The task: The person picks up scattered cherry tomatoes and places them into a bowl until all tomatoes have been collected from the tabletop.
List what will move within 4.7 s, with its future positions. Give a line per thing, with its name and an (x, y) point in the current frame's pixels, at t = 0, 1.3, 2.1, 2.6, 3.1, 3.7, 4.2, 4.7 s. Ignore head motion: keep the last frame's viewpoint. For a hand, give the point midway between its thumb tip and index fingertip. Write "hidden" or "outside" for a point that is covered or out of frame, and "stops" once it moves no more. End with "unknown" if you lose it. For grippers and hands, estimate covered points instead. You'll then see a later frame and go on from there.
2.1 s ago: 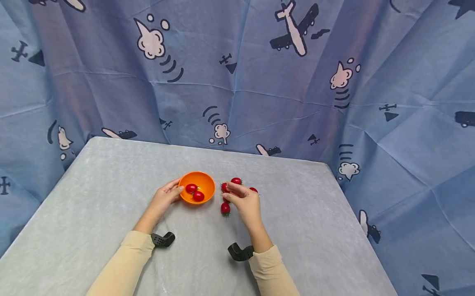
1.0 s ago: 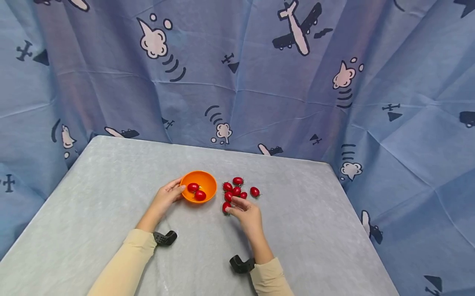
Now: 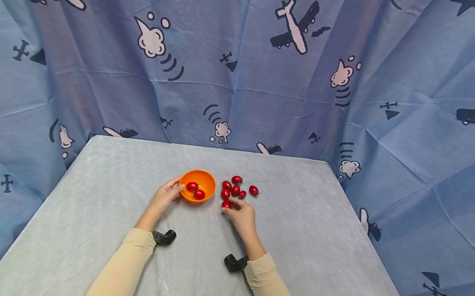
red cherry tomato: (226, 206) (227, 205) (224, 195) (220, 188) (215, 185) (212, 184) stops
right hand: (233, 203) (234, 202) (230, 193) (227, 185) (222, 183) (219, 181) stops

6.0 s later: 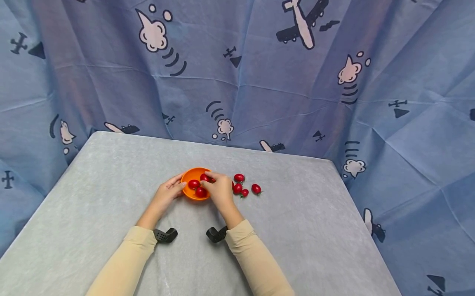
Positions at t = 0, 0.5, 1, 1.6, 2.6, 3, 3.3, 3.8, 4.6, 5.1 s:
right hand: (211, 176) (208, 178) (207, 180) (207, 178) (208, 178) (210, 178) (211, 180) (218, 179) (239, 182) (236, 185)

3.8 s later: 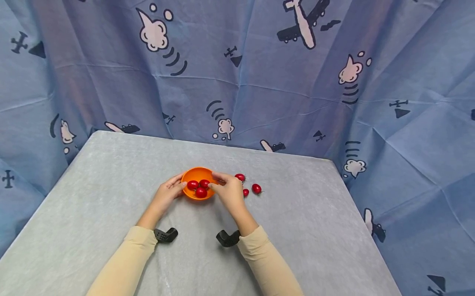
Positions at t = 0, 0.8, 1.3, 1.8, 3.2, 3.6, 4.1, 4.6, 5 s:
red cherry tomato: hidden (226, 193) (226, 193) (226, 193) (227, 189) (227, 189) (227, 187) (227, 185) (227, 182)
right hand: (218, 178) (239, 181) (237, 185) (234, 187) (232, 188) (232, 187) (233, 186) (234, 183) (234, 180)

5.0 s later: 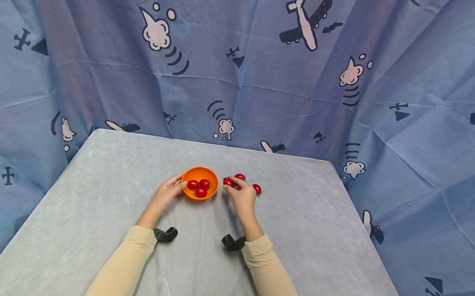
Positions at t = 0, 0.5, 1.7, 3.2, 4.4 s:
red cherry tomato: (228, 182) (226, 179) (208, 176) (200, 176) (198, 177)
right hand: (234, 181) (232, 178) (215, 174) (207, 173) (206, 175)

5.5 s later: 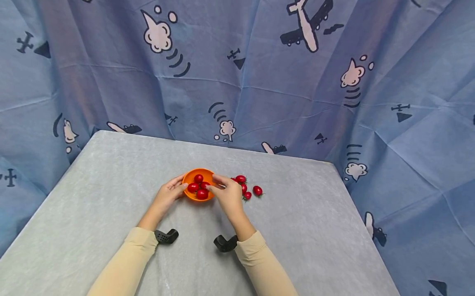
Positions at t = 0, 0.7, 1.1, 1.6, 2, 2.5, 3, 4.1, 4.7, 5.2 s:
right hand: (218, 181) (234, 187) (242, 188) (249, 189) (252, 190) stops

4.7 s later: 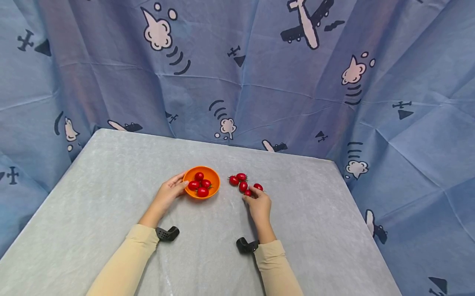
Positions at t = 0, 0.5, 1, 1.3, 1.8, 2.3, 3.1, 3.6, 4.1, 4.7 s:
small red cherry tomato: (248, 193) (248, 193) (249, 192) (249, 190) (244, 186) (235, 182) (223, 179) (217, 178) (213, 178) (208, 177)
right hand: (254, 191) (254, 191) (255, 190) (255, 188) (250, 184) (241, 180) (230, 178) (223, 176) (219, 175) (215, 174)

